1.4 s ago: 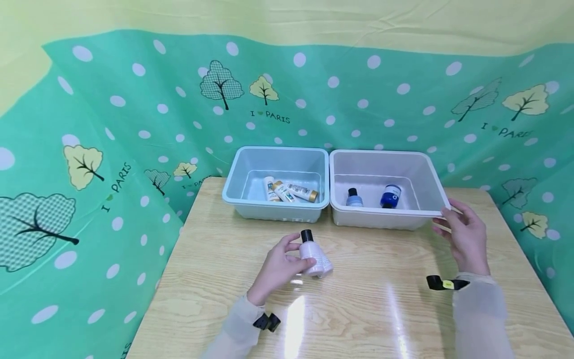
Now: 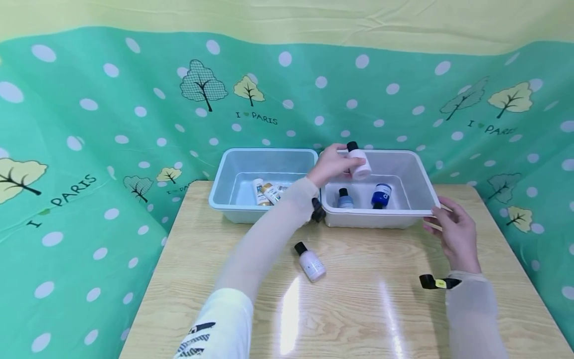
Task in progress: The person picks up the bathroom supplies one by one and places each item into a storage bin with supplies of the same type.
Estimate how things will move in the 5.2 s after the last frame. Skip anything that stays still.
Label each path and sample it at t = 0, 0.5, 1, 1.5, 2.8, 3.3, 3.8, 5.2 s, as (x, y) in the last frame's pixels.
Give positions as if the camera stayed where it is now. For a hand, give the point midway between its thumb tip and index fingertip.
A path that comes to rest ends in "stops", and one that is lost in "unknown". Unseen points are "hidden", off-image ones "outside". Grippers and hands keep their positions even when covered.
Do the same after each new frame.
pale pink bottle with black cap: (358, 161) (364, 162) (363, 168) (360, 200) stops
pale pink bottle with black cap: (310, 262) (310, 262) (310, 262) (310, 262) (310, 262) (309, 263) (311, 264) (339, 241)
left hand: (354, 152) (360, 155) (359, 160) (365, 160) (306, 240) (302, 246) (301, 250) (319, 229)

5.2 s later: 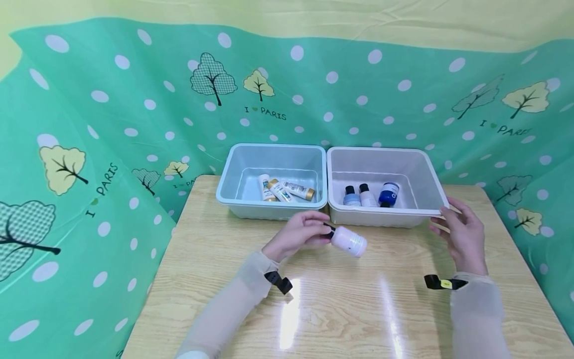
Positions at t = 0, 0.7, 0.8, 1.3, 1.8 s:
pale pink bottle with black cap: (346, 239) (373, 180) (375, 172) (380, 159) (372, 169)
left hand: (327, 226) (352, 165) (356, 158) (368, 147) (363, 156)

